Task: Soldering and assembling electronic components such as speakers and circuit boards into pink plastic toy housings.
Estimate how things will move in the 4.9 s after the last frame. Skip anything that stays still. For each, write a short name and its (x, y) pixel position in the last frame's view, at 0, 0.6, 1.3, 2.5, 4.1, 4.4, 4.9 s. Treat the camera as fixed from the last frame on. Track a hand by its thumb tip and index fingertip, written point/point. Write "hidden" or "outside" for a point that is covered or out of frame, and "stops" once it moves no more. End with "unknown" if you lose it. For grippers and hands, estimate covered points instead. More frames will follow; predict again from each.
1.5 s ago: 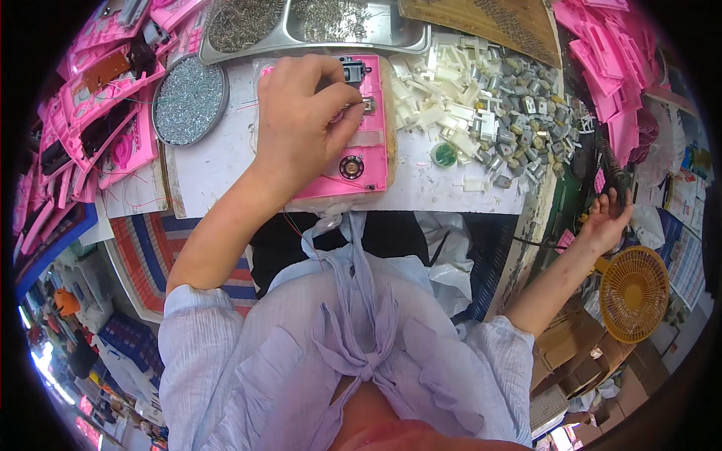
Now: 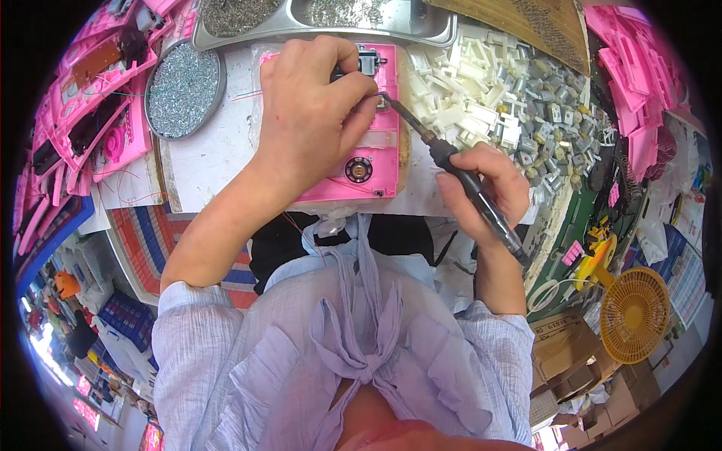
black soldering iron: (453, 165) (458, 167) (467, 176) (467, 176) (370, 55) (360, 60) (366, 63)
left hand: (367, 103)/(367, 94) (366, 103)/(365, 94) (371, 115)/(374, 104) (374, 119)/(375, 104) (320, 93)/(323, 81) (324, 95)/(319, 82) (321, 93)/(316, 84)
right hand: (435, 175)/(456, 154) (441, 178)/(463, 160) (450, 189)/(473, 169) (450, 184)/(472, 168) (331, 80)/(343, 15) (332, 86)/(339, 31) (340, 85)/(340, 39)

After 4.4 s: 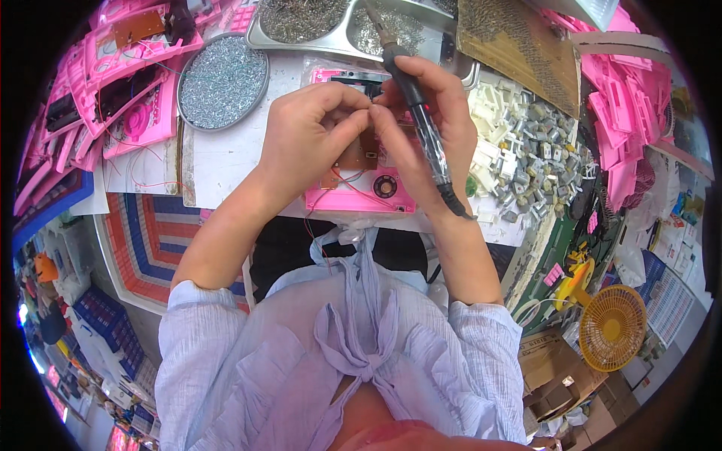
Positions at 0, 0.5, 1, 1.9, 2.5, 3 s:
black soldering iron: (410, 92) (411, 95) (473, 163) (445, 177) (453, 180) (454, 179)
right hand: (379, 110)/(399, 65) (382, 110)/(396, 72) (451, 167)/(482, 148) (426, 174)/(441, 157) (438, 179)/(454, 164) (438, 177)/(455, 161)

